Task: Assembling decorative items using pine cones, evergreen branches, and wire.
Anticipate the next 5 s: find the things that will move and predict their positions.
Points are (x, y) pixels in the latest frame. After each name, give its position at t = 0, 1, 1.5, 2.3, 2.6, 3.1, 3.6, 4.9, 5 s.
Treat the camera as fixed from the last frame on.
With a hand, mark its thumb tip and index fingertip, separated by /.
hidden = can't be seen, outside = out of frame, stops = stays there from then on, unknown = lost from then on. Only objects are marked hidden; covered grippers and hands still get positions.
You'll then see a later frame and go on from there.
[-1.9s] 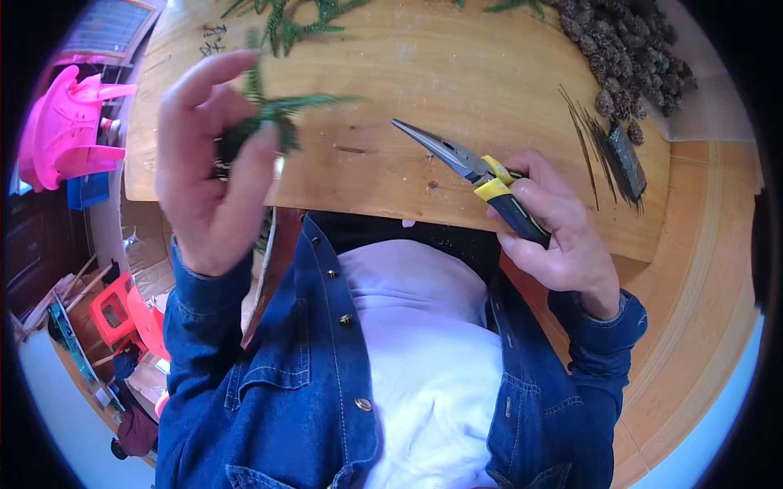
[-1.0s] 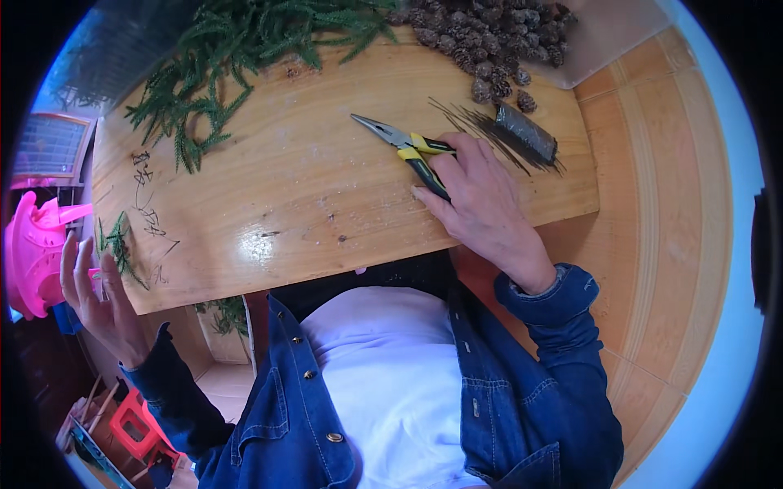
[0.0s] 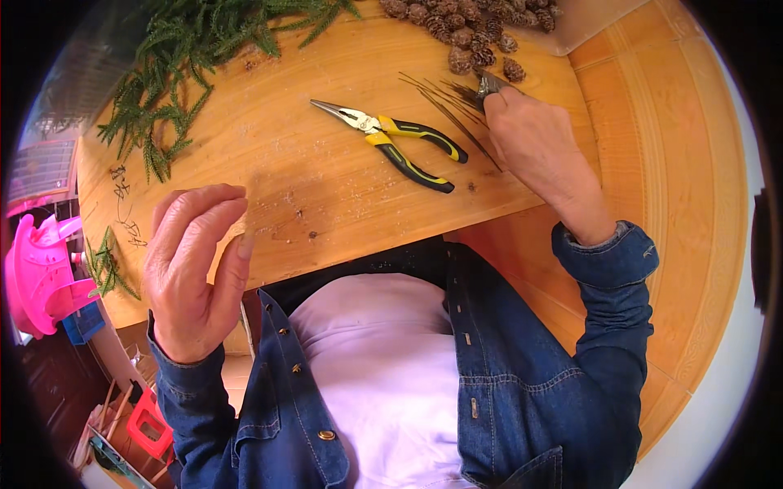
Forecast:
thin dark wire strand: hidden (465, 86) (446, 61) (498, 77) (498, 80) (488, 80) (361, 139) (335, 174) (337, 174)
small frosted pine cone: (460, 61) (460, 61) (460, 61) (460, 61) (463, 65) (446, 60) (367, 138) (337, 194) (339, 194)
left hand: (241, 238)/(236, 204) (443, 71)/(431, 75) (396, 23)/(379, 36) (438, 46)/(451, 39) (441, 62)/(464, 52) (447, 67)/(455, 50) (370, 162)/(368, 122) (337, 222)/(323, 173) (342, 220)/(328, 174)
right hand: (505, 118)/(507, 117) (500, 125)/(505, 118) (509, 104)/(511, 95) (525, 93)/(521, 98) (528, 96)/(522, 100) (516, 96)/(511, 98) (429, 177)/(425, 170) (383, 221)/(379, 214) (384, 217)/(380, 211)

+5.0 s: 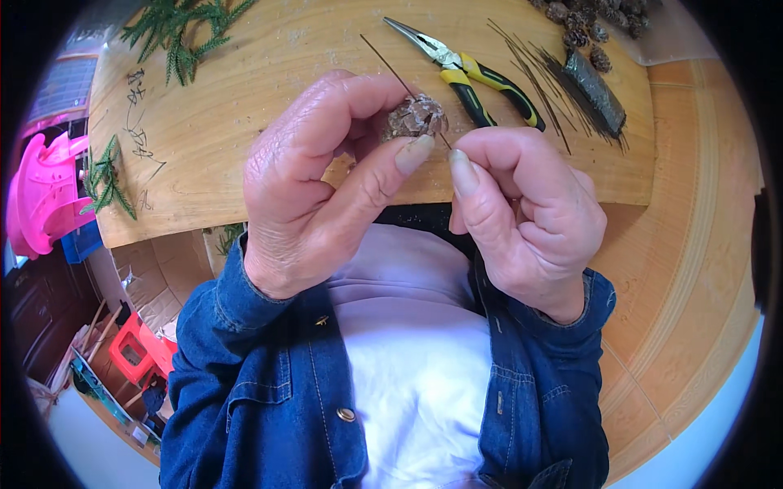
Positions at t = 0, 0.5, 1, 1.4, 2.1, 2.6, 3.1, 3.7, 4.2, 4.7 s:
thin dark wire strand: (415, 98) (419, 101) (415, 127) (441, 124) (455, 131) (451, 133) (471, 192) (460, 195) (445, 188) (425, 161)
small frosted pine cone: (416, 120) (418, 122) (425, 147) (448, 145) (466, 150) (454, 147) (458, 198) (456, 191) (452, 183) (436, 148)
left hand: (405, 154)/(400, 96) (406, 135)/(412, 87) (385, 146)/(413, 114) (418, 142)/(435, 117) (451, 151)/(465, 129) (447, 140)/(466, 128) (458, 203)/(475, 191) (446, 185)/(459, 159) (437, 170)/(453, 133) (401, 135)/(431, 106)
right hand: (462, 163)/(458, 154) (456, 154)/(455, 142) (465, 168)/(464, 156) (474, 172)/(474, 161) (481, 178)/(485, 170) (470, 193)/(471, 177) (483, 160)/(471, 146) (487, 131)/(480, 152) (489, 128)/(479, 147) (439, 225)/(429, 199)

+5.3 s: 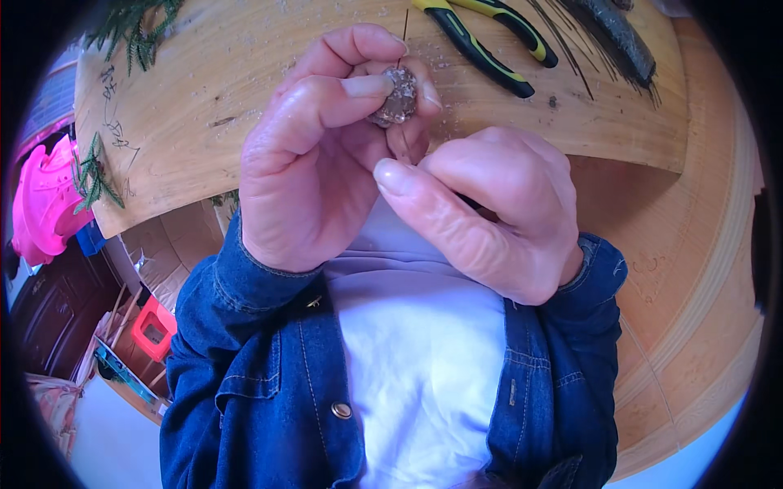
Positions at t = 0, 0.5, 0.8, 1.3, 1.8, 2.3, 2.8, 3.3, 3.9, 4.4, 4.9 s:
thin dark wire strand: (396, 110) (405, 117) (400, 119) (422, 145) (420, 145) (427, 132) (436, 147) (435, 154) (383, 156) (355, 125) (349, 132)
small frosted pine cone: (394, 97) (398, 100) (392, 113) (411, 142) (415, 134) (421, 125) (425, 147) (413, 164) (367, 165) (337, 136) (329, 135)
left hand: (343, 86)/(391, 37) (352, 76)/(404, 33) (350, 90)/(398, 58) (387, 125)/(426, 83) (395, 116)/(439, 78) (413, 84)/(448, 81) (420, 108)/(459, 99) (433, 206)/(442, 127) (372, 189)/(369, 131) (345, 157)/(332, 101) (329, 155)/(325, 101)
right hand: (427, 207)/(398, 179) (435, 184)/(437, 175) (452, 185)/(462, 158) (512, 77)/(454, 74) (494, 73)/(474, 59) (488, 142)/(492, 160) (463, 188)/(486, 215) (478, 214)/(504, 237) (446, 232)/(492, 250) (350, 112)/(374, 129) (423, 95)/(412, 108)

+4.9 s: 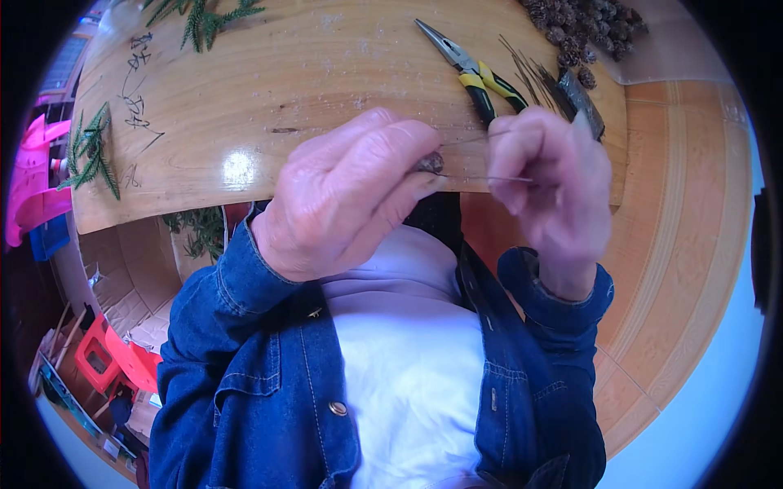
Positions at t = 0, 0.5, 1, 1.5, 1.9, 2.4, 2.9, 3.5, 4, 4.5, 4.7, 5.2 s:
thin dark wire strand: (447, 165) (458, 179) (457, 151) (450, 170) (446, 172) (424, 195) (417, 207) (419, 198) hidden hidden hidden (437, 134)
small frosted pine cone: (426, 164) (434, 174) (427, 165) (426, 175) (426, 194) (401, 199) (400, 215) (404, 202) (412, 207) (428, 198) (420, 192) (403, 151)
left hand: (417, 178)/(434, 140) (433, 196)/(441, 160) (421, 168)/(438, 157) (432, 177)/(443, 180) (430, 186)/(437, 201) (400, 195)/(417, 199) (391, 206)/(415, 202) (405, 199)/(422, 196) (416, 228)/(417, 205) (425, 221)/(428, 187) (417, 210)/(409, 188) (402, 165)/(401, 143)
right hand: (505, 154)/(491, 159) (455, 163)/(460, 148) (459, 154)/(462, 152) (445, 183)/(465, 174) (443, 190)/(457, 167) (438, 192)/(459, 172) (425, 214)/(443, 193) (426, 203)/(440, 186) (435, 206)/(460, 207) (454, 191)/(476, 195) (445, 182)/(470, 191) (472, 165)/(472, 160)

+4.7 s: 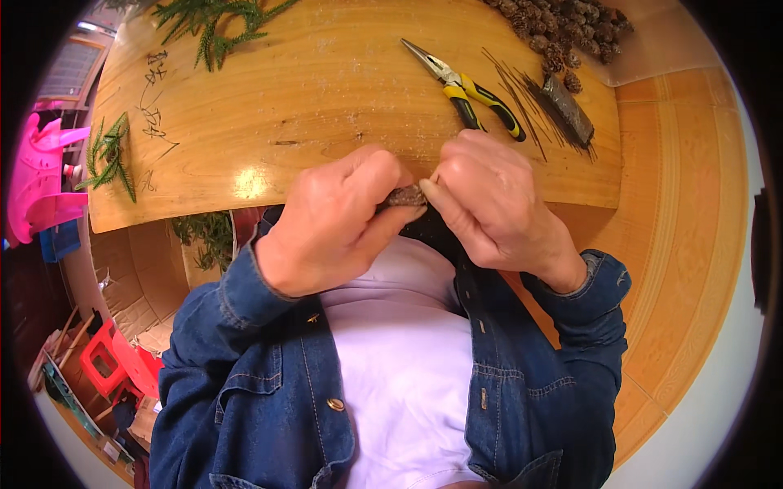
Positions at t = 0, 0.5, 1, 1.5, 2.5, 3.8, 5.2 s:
thin dark wire strand: hidden (416, 140) (404, 106) (413, 121) (429, 150) (412, 179) (337, 189)
small frosted pine cone: (406, 196) (387, 157) (415, 126) (458, 158) (451, 169) (433, 194) (362, 206)
left hand: (404, 213)/(394, 191) (388, 171)/(384, 150) (391, 197)/(409, 112) unknown
right hand: (426, 184)/(451, 191) (447, 165)/(451, 162) (409, 139)/(408, 115) (452, 161)/(454, 146) (441, 178)/(452, 160) (425, 207)/(434, 193) (352, 220)/(369, 199)

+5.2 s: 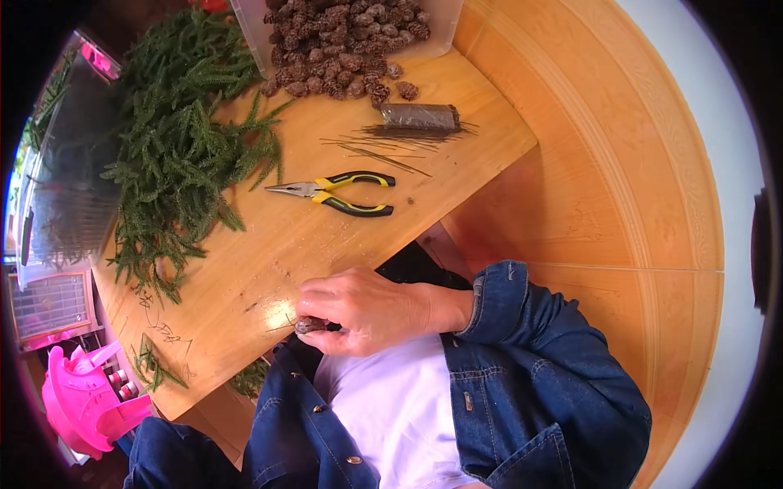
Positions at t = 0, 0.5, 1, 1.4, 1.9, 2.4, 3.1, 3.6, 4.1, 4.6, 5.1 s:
thin dark wire strand: (288, 325) (287, 332) (309, 311) (313, 308) (328, 301) (295, 273) (229, 207) (246, 230) (324, 176) (285, 246) (289, 252)
small frosted pine cone: (310, 325) (311, 331) (330, 309) (332, 307) (349, 302) (335, 259) (242, 242) (251, 256) (319, 212) (292, 273) (289, 273)
looped evergreen sprig with long shoots: hidden hidden hidden hidden (255, 148) (194, 161) (231, 256) (230, 275) (251, 268) (267, 281) (258, 263)
right hand: (311, 337)/(311, 319) (318, 341)/(322, 324) (332, 319)/(328, 309) (334, 315)/(331, 302) (349, 313)/(346, 299) (335, 271)/(334, 258) (244, 245)/(226, 235) (248, 272)/(247, 249) (334, 214)/(296, 188) (296, 287)/(287, 274) (289, 288)/(282, 264)

